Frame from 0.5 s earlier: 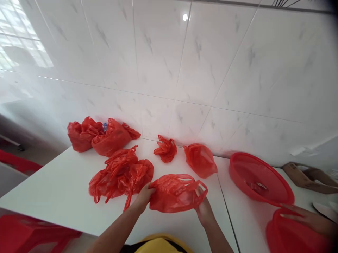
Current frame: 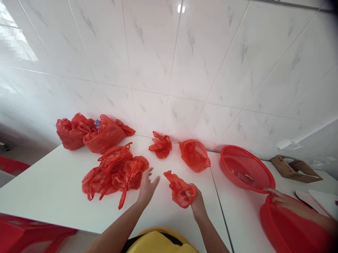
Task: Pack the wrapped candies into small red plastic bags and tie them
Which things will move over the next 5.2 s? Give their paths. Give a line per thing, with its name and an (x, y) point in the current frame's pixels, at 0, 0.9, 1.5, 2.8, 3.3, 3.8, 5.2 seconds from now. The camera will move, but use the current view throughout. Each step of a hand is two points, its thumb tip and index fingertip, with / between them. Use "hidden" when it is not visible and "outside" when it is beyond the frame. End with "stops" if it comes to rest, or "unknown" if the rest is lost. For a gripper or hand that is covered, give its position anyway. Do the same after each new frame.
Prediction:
small red plastic bag: (181, 190) (184, 184) (182, 189) (179, 181) stops
handful of wrapped candies: (245, 177) (245, 177) (245, 177) hidden hidden hidden (178, 171)
left hand: (160, 177)/(154, 169) (163, 176)/(164, 175) (164, 181)/(166, 178) (165, 180)/(165, 180) (165, 181)/(166, 181) (164, 181)/(164, 180) (167, 183)/(168, 180)
right hand: (183, 187)/(185, 191) (213, 194)/(215, 190) (188, 197)/(192, 193) unknown

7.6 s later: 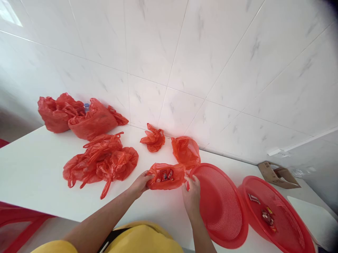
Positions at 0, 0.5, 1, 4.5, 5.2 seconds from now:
small red plastic bag: (167, 176) (166, 173) (166, 179) (167, 176) (174, 177)
left hand: (156, 174)/(155, 174) (151, 167)/(147, 159) (146, 163)/(145, 159) (161, 157)/(161, 160) (159, 156)/(158, 162)
right hand: (185, 183)/(184, 176) (186, 171)/(186, 160) (189, 180)/(191, 170) (183, 171)/(180, 170) (200, 165)/(191, 163)

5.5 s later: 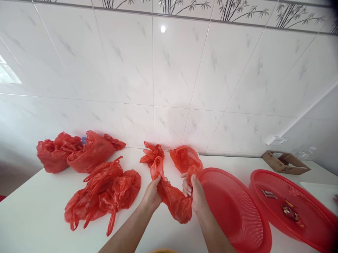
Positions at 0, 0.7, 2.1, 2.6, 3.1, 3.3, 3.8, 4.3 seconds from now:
small red plastic bag: (177, 200) (175, 205) (173, 210) (170, 207) (170, 206) (171, 208) (168, 199) (163, 197)
left hand: (163, 175)/(164, 180) (175, 187)/(172, 193) (170, 183)/(172, 189) (165, 179)/(164, 184) (172, 185)/(169, 188) (173, 187)/(169, 189) (149, 187)/(146, 191) (141, 186)/(136, 190)
right hand: (194, 173)/(183, 178) (170, 182)/(170, 187) (182, 175)/(175, 184) (173, 191)/(169, 181) (177, 185)/(172, 182) (177, 188)/(172, 180) (187, 184)/(189, 181) (188, 186)/(189, 184)

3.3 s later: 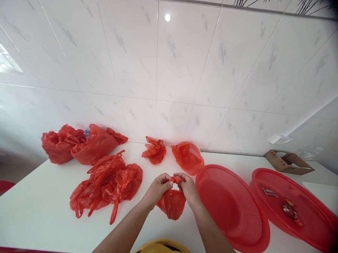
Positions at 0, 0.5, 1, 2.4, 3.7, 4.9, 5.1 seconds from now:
small red plastic bag: (172, 202) (170, 193) (164, 191) (170, 200) (168, 205) (166, 210) (165, 209)
left hand: (175, 182)/(171, 184) (151, 181)/(148, 184) (143, 179)/(138, 183) (151, 187)/(149, 187) (171, 199)/(174, 198) (168, 197)/(172, 202) (168, 195)/(173, 198)
right hand: (179, 183)/(173, 175) (189, 179)/(190, 176) (189, 182)/(190, 180) (183, 187)/(181, 188) (170, 188)/(171, 194) (172, 196)/(174, 199) (174, 191)/(172, 195)

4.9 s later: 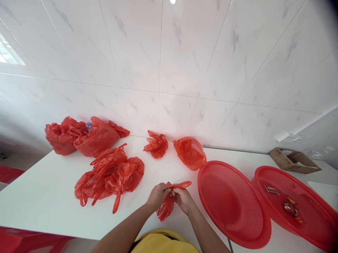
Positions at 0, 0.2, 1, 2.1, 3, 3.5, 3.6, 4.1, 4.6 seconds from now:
left hand: (169, 190)/(173, 196) (169, 189)/(174, 192) (170, 192)/(170, 197) (169, 192)/(170, 194) (163, 205)/(163, 204) (164, 212)/(162, 209) (163, 213)/(162, 207) (164, 213)/(164, 196) (166, 202)/(166, 197)
right hand: (173, 190)/(175, 193) (175, 186)/(173, 189) (172, 188)/(175, 190) (174, 193)/(169, 190) (175, 187)/(176, 182) (174, 187)/(174, 185) (175, 186)/(175, 186) (167, 196)/(166, 196) (167, 192)/(169, 196)

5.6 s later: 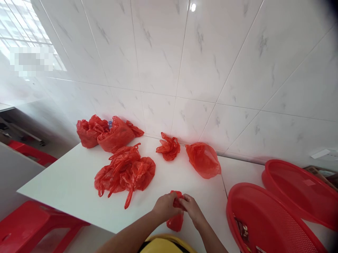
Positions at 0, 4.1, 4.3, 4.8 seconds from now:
small red plastic bag: (175, 213) (169, 148) (171, 152) (181, 178)
left hand: (180, 213)/(177, 205) (166, 145)/(165, 144) (169, 150)/(167, 143) (169, 173)/(166, 173)
right hand: (179, 200)/(180, 203) (188, 200)/(189, 210) (185, 183)/(185, 184) (187, 172)/(187, 172)

